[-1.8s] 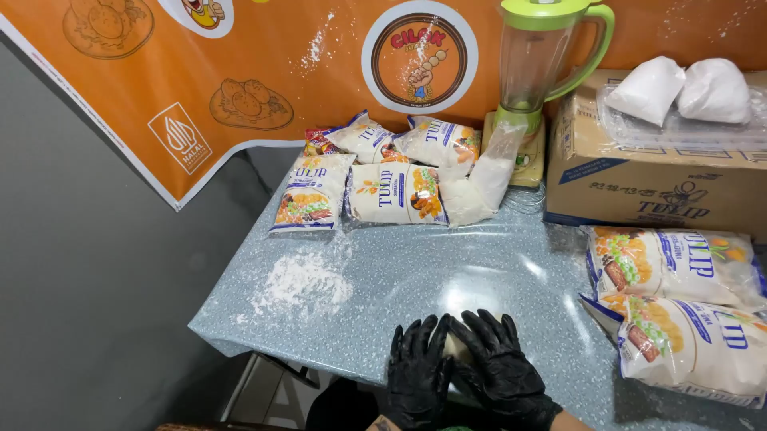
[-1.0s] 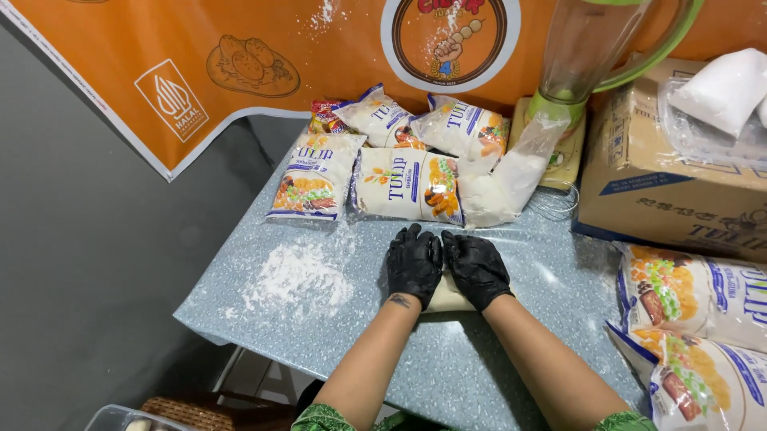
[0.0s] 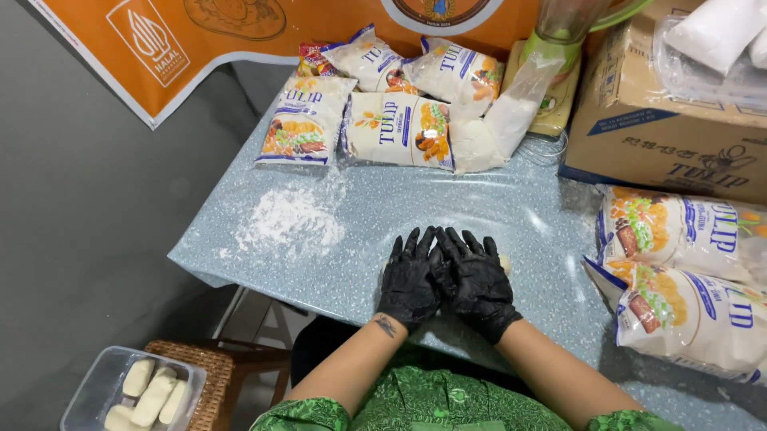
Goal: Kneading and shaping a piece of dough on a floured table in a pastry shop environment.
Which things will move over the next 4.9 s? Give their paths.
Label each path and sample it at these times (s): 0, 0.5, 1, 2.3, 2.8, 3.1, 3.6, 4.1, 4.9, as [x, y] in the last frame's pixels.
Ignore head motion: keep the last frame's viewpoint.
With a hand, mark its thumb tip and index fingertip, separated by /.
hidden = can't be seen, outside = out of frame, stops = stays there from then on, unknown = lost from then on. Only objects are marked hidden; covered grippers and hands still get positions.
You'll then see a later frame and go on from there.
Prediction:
pale dough log: [443, 271] [450, 272] [441, 239] [447, 272] [441, 242] [439, 237] [442, 243] [451, 272] [440, 238]
left hand: [445, 275]/[444, 238] [451, 287]/[450, 246] [440, 209]/[435, 192] [450, 295]/[442, 258] [443, 214]/[430, 186] [439, 198]/[426, 177] [446, 243]/[439, 205] [456, 298]/[445, 257] [440, 192]/[428, 182]
right hand: [435, 272]/[437, 230] [442, 285]/[453, 239] [438, 195]/[442, 183] [445, 293]/[447, 251] [436, 205]/[440, 187] [435, 194]/[438, 185] [436, 230]/[440, 202] [454, 298]/[467, 249] [439, 188]/[446, 196]

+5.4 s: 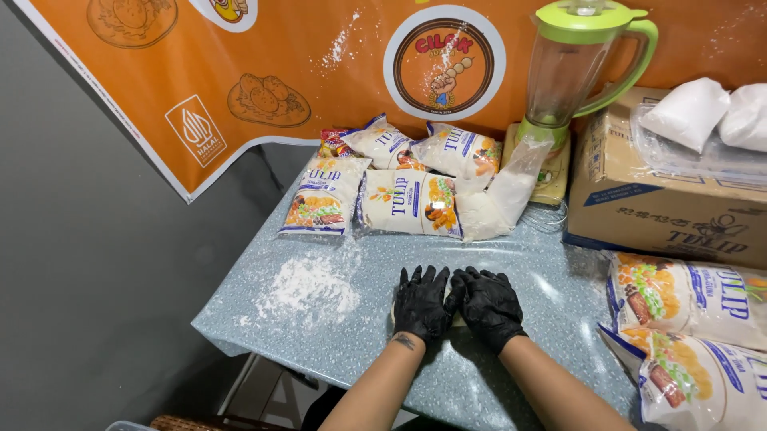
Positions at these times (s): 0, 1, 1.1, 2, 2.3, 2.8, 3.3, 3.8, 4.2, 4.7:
pale dough log: [455, 312] [454, 289] [455, 289] [462, 305] [462, 302] [458, 310] [457, 295] [459, 307] stops
left hand: [457, 292]/[447, 266] [455, 262]/[437, 238] [453, 255]/[433, 235] [455, 294]/[450, 273] [443, 283]/[423, 251] [470, 279]/[460, 247] [467, 255]/[454, 223] [472, 297]/[454, 260] [442, 316]/[430, 294] [424, 314]/[419, 312]
right hand: [456, 284]/[459, 272] [464, 255]/[469, 249] [462, 249]/[467, 248] [486, 267]/[477, 253] [432, 272]/[435, 264] [447, 307]/[451, 297] [430, 275]/[437, 264] [436, 307]/[444, 290] [484, 288]/[491, 283] [503, 268]/[504, 302]

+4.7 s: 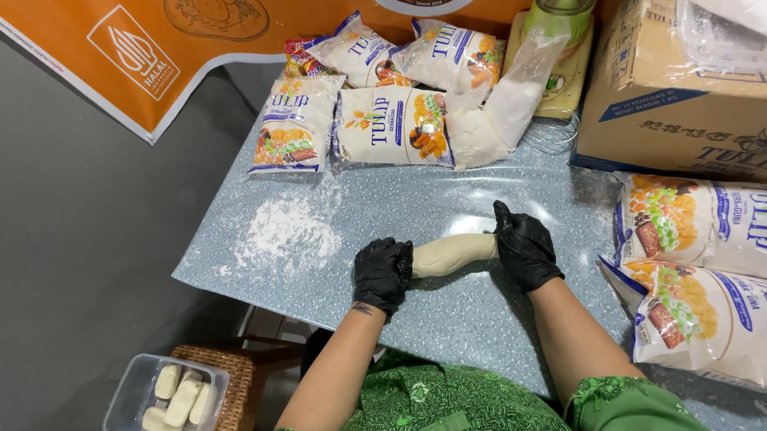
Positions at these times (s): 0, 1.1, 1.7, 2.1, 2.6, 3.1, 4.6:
pale dough log: [451, 253] [456, 246] [453, 199] [437, 207] [434, 227] [436, 247] [448, 225]
left hand: [412, 255]/[408, 253] [463, 274]/[469, 215] [475, 180]/[468, 157] [426, 172]/[424, 157] [422, 160]/[423, 156] [420, 166]/[427, 163] [439, 172]/[449, 158]
right hand: [499, 203]/[499, 237] [514, 196]/[493, 199] [512, 200]/[465, 197] [434, 227]/[437, 214] [443, 228]/[431, 225] [444, 249]/[430, 269] [454, 232]/[449, 223]

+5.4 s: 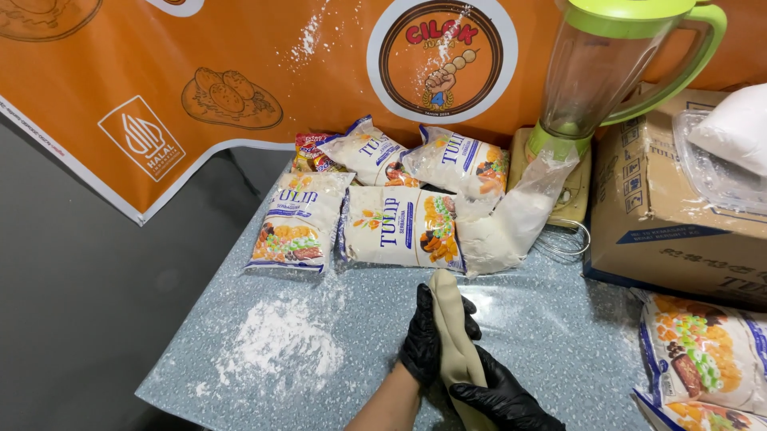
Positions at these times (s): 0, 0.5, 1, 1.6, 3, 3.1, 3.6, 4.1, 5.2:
pale dough log: [460, 354] [469, 349] [478, 359] [481, 361] [506, 347] [505, 347] [494, 340] [497, 345] [489, 343]
left hand: [451, 283]/[456, 272] [461, 291]/[459, 278] [479, 313]/[486, 310] [473, 312]/[483, 316] [493, 343]/[465, 350] [493, 345]/[457, 349] [503, 362]/[498, 304] [495, 378]/[499, 314] [463, 289]/[465, 276]
right hand: [454, 381]/[455, 338] [463, 360]/[457, 339] [483, 361]/[464, 346] [473, 360]/[467, 354] [520, 333]/[519, 311] [520, 332]/[520, 306] [539, 323]/[536, 329] [570, 312]/[539, 309] [503, 321]/[520, 312]

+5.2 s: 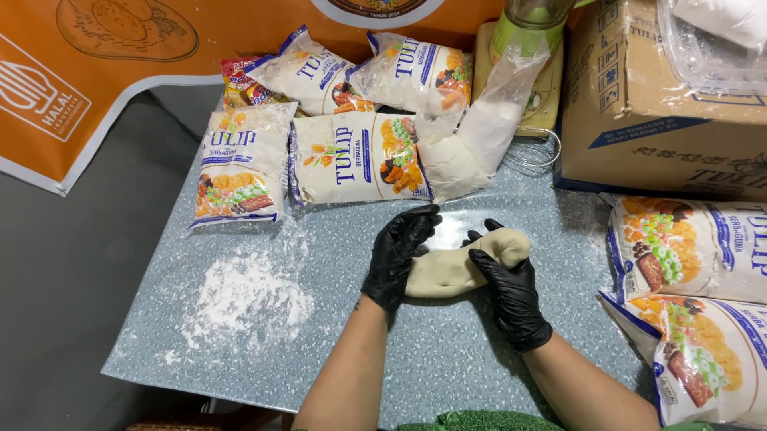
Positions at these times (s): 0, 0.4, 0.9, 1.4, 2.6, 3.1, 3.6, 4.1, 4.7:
pale dough log: [458, 268] [455, 270] [466, 264] [464, 282] [436, 257] [434, 265] [438, 281] [439, 288] [440, 287]
left hand: [427, 216]/[429, 202] [413, 214]/[418, 202] [445, 243]/[439, 219] [473, 285]/[467, 257] [428, 231]/[424, 210] [433, 232]/[426, 201] [424, 226]/[430, 209] [411, 225]/[427, 199] [437, 235]/[429, 208]
right hand: [469, 245]/[487, 232] [476, 252]/[493, 240] [480, 246]/[502, 234] [482, 234]/[495, 225] [450, 268]/[439, 248] [444, 276]/[432, 261] [447, 273]/[439, 281] [441, 276]/[431, 274] [445, 275]/[439, 283]

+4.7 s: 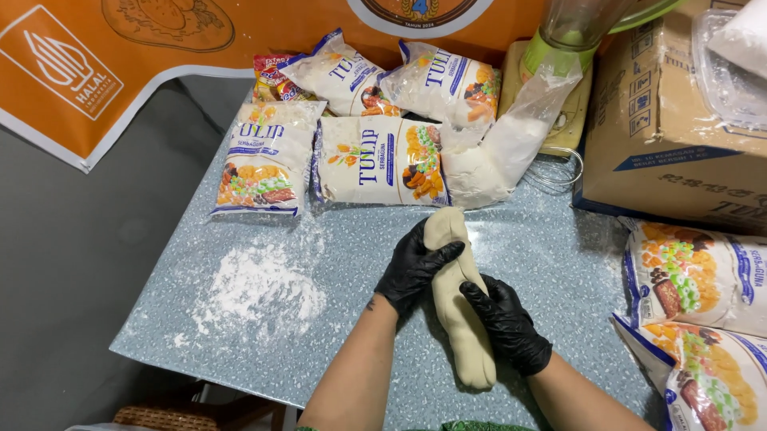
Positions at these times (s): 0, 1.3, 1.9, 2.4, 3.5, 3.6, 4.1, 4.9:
pale dough log: [457, 296] [426, 257] [431, 273] [444, 284] [443, 238] [439, 239] [436, 239] [458, 252]
left hand: [459, 244]/[452, 217] [424, 213]/[403, 198] [427, 222]/[409, 206] [446, 236]/[432, 218] [403, 198]/[389, 194] [382, 202]/[383, 197] [385, 203]/[377, 203] [438, 241]/[422, 232]
right hand: [463, 284]/[456, 292] [442, 303]/[449, 291] [436, 311]/[433, 308] [443, 310]/[444, 311] [494, 255]/[506, 241] [469, 277]/[501, 237] [480, 273]/[517, 235] [490, 261]/[531, 224]

